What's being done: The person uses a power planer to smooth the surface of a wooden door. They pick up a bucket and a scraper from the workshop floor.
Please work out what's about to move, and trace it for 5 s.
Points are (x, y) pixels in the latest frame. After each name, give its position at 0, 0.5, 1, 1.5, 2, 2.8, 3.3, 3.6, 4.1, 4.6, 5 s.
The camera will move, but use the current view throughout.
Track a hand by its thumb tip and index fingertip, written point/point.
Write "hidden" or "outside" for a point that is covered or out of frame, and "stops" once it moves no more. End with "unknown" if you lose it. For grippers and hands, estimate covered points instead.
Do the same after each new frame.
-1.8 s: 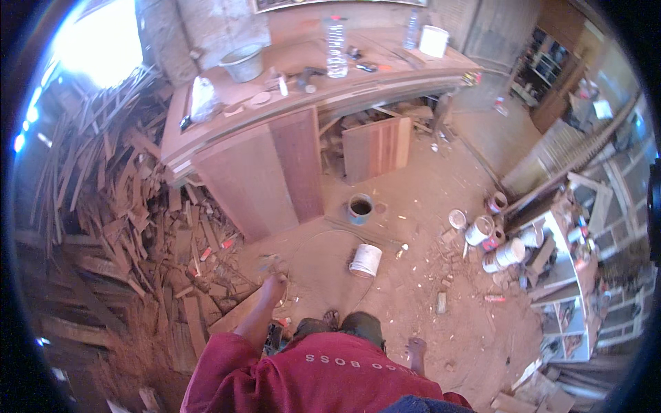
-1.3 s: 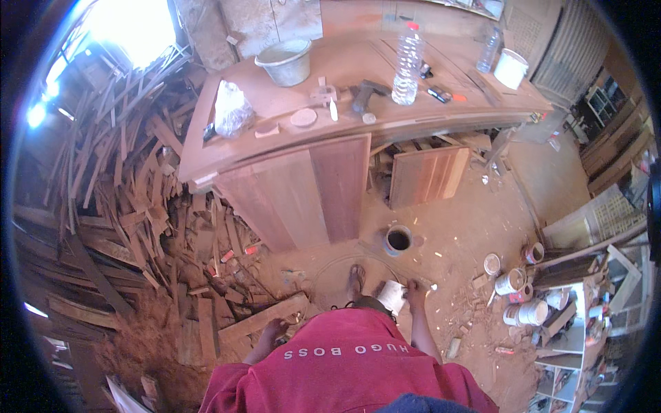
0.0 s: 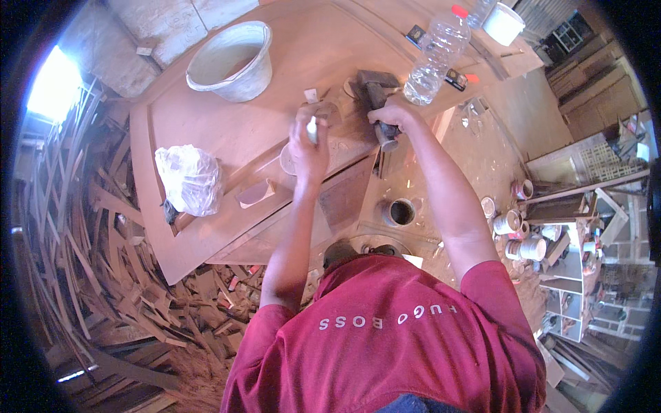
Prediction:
dark heavy hammer: (380, 107) (397, 137) (497, 292) (474, 376) (470, 380) (578, 280) (585, 233) (586, 229) (598, 234) stops
small white glue bottle: (312, 129) (300, 91) (335, 135) (540, 278) (559, 299) (581, 271) (589, 266) (591, 262) (601, 247) (610, 246) (597, 240)
small wooden marking gauge: (318, 107) (314, 108) (356, 135) (533, 275) (553, 308) (575, 275) (581, 259) (583, 257) (597, 245) (606, 250) (599, 250)
left hand: (322, 124)/(313, 122) (307, 98)/(304, 85) (333, 122)/(323, 116) (530, 266)/(529, 252) (552, 302)/(552, 295) (573, 270)/(571, 265) (580, 264)/(578, 262) (582, 262)/(581, 259) (593, 248)/(592, 245) (605, 249)/(605, 246) (593, 241)/(593, 237)
right hand: (369, 119)/(378, 119) (376, 166)/(385, 154) (467, 316)/(475, 304) (455, 379)/(457, 379) (452, 382)/(449, 384) (569, 287)/(569, 286) (578, 243)/(578, 238) (578, 240)/(579, 236) (597, 254)/(598, 242) (602, 254)/(606, 250) (596, 252)/(598, 252)

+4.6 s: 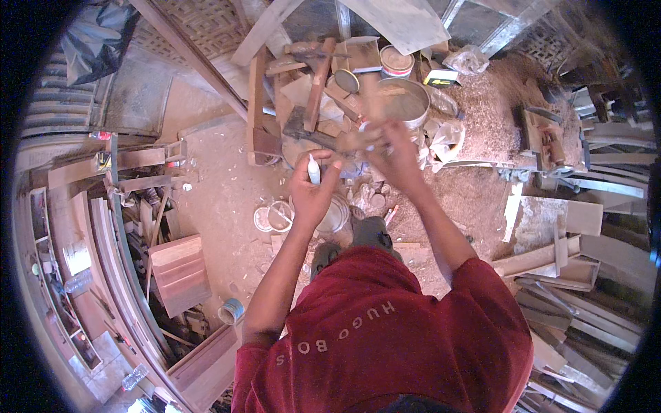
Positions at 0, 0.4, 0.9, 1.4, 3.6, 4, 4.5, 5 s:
small white glue bottle: (314, 170) (336, 129) hidden hidden hidden hidden hidden hidden
small wooden marking gauge: (367, 129) (403, 90) (403, 96) hidden hidden hidden hidden hidden
clear plastic bottle with blue cap: (77, 282) (77, 282) (77, 282) (77, 282) (79, 284) (80, 285) (78, 289) (65, 303)
white lidded bucket: (77, 257) (77, 257) (77, 257) (77, 257) (77, 257) (77, 257) (76, 262) (64, 266)
left hand: (335, 166)/(328, 157) (340, 133)/(335, 124) (357, 137)/(357, 131) (282, 329)/(279, 326) (61, 286)/(64, 290) (63, 286)/(64, 287) (63, 294)/(65, 294) (53, 318)/(53, 315)
right hand: (367, 155)/(372, 124) (401, 106)/(412, 90) (438, 200)/(446, 194) (370, 228)/(372, 222) (108, 247)/(109, 243) (91, 250)/(91, 245) (67, 251)/(68, 251) (45, 259)/(47, 253)

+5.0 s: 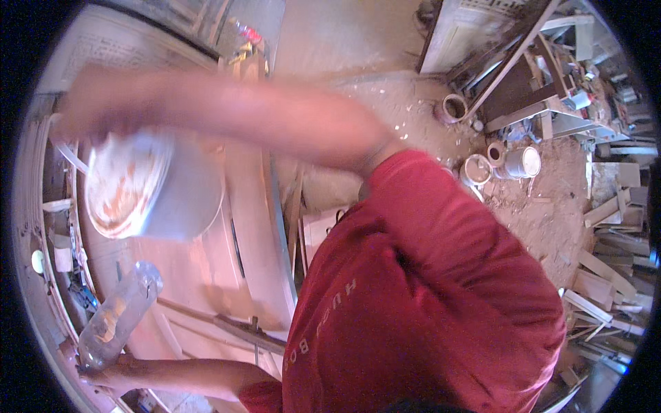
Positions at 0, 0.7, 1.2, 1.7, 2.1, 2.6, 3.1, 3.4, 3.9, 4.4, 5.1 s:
clear plastic bottle with blue cap: (120, 315) (305, 152) (355, 196) (339, 196) (321, 174) (325, 178) stops
white lidded bucket: (153, 186) (400, 134) (342, 174) (332, 178) (334, 179) (339, 186) (343, 182) stops
left hand: (74, 361)/(71, 349) (246, 220)/(234, 212) (361, 230)/(346, 225) (336, 213)/(325, 214) (319, 185)/(310, 186) (320, 185)/(313, 188) (320, 185)/(309, 188) (331, 186)/(311, 192) (380, 200)/(377, 199) (379, 255)/(376, 253) (416, 326)/(416, 323)
right hand: (78, 131)/(96, 121) (402, 149)/(403, 144) (346, 181)/(348, 179) (353, 179)/(356, 175) (338, 182)/(341, 175) (351, 190)/(353, 187) (358, 175)/(361, 169) (398, 165)/(401, 160) (414, 144)/(415, 142) (362, 141)/(362, 141) (236, 239)/(230, 240)

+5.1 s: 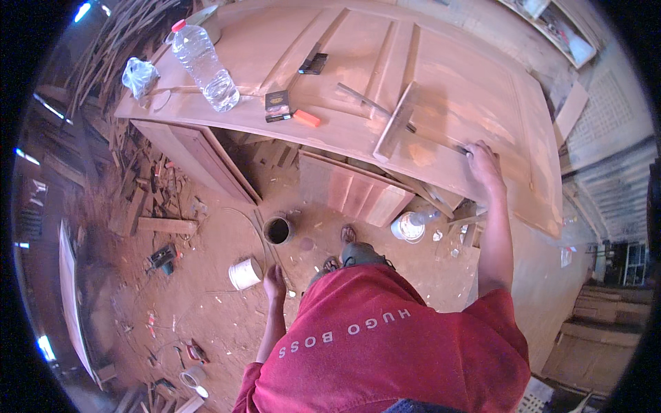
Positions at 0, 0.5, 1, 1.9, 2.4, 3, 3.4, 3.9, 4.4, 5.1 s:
thin dark pen-like tool: (454, 148) (412, 104) (403, 101) (424, 315) (326, 359) (311, 399) (299, 399) outside outside hidden
long wooden cross-shaped gauge: (396, 121) (396, 121) (391, 125) (416, 300) (323, 346) (316, 384) (306, 393) outside outside outside
orange lighter: (307, 119) (302, 122) hidden hidden (358, 169) hidden hidden hidden hidden outside
black cigarette pack: (278, 105) (278, 105) (271, 98) (301, 67) (349, 187) (426, 215) (428, 270) (426, 323) (397, 374) outside
small black open box: (313, 62) (313, 62) (313, 62) (293, 65) (365, 178) hidden hidden hidden hidden hidden
left hand: (274, 269)/(273, 268) (294, 122)/(303, 106) (279, 111)/(265, 92) (321, 62)/(308, 53) (355, 184)/(376, 167) (397, 246)/(408, 234) (363, 286)/(369, 280) (421, 328)/(428, 322) (362, 374)/(371, 369) outside
right hand: (469, 150)/(466, 142) (408, 108)/(410, 99) (366, 110)/(371, 101) (421, 311)/(421, 313) (330, 356)/(326, 356) (313, 398)/(311, 396) (303, 401)/(298, 399) outside outside outside

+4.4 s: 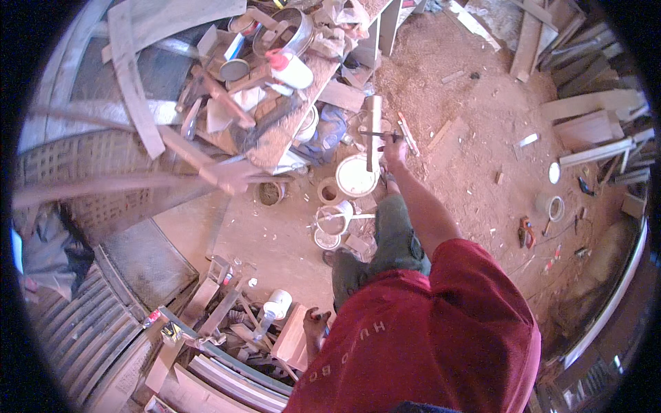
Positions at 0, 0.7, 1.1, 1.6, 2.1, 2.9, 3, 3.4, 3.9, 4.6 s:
long wooden cross-shaped gauge: (374, 134) (332, 148) hidden hidden hidden hidden hidden hidden hidden hidden
orange lighter: hidden (352, 270) (357, 248) (268, 161) (264, 156) (264, 156) (264, 156) hidden hidden hidden
black cigarette pack: (293, 308) (364, 273) (367, 246) (278, 157) (270, 155) hidden hidden hidden hidden hidden
left hand: (329, 314)/(320, 311) (338, 269)/(350, 257) (350, 248)/(344, 245) (265, 167)/(268, 166) (273, 175)/(276, 176) (396, 338)/(395, 336) (405, 344)/(405, 342) (447, 341)/(447, 340) (436, 365)/(440, 357) outside
right hand: (383, 134)/(380, 138) (330, 153)/(323, 143) (272, 152)/(266, 149) (333, 130)/(321, 123) (434, 161)/(431, 154) (374, 209)/(372, 206) (366, 229)/(363, 226) (351, 324)/(350, 318) (361, 352)/(360, 349) outside

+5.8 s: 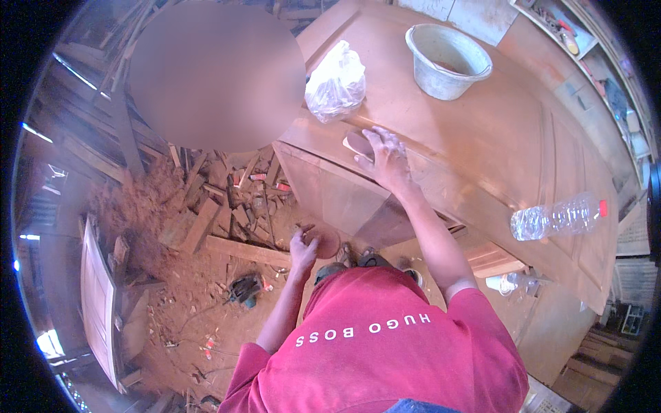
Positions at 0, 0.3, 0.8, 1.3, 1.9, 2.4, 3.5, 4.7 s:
large round sanding disc: (323, 242) (289, 237) outside hidden hidden hidden hidden hidden
wooden sanding block: (358, 145) (370, 153) (375, 150) (402, 127) (402, 85) (473, 100) hidden hidden
white plastic bag: (336, 84) (336, 84) (336, 84) (336, 84) (336, 86) (223, 61) (276, 232) (364, 271)
small crumpled black item: (286, 86) (286, 86) (286, 86) (292, 84) hidden hidden (246, 250) (343, 249)
open pale grey bucket: (447, 62) (447, 62) (447, 62) (447, 62) (447, 62) (447, 62) (447, 62) (376, 389)
left hand: (318, 237)/(315, 227) (281, 237)/(283, 227) (286, 63)/(288, 48) (305, 81)/(307, 68) (340, 70)/(333, 70) (190, 41)/(212, 33) (219, 225)/(230, 229) (370, 256)/(361, 257)
right hand: (362, 159)/(368, 134) (377, 165)/(377, 147) (388, 165)/(393, 143) (403, 137)/(410, 124) (398, 91)/(400, 81) (468, 102)/(471, 97) (487, 29)/(488, 50) (355, 404)/(354, 409)

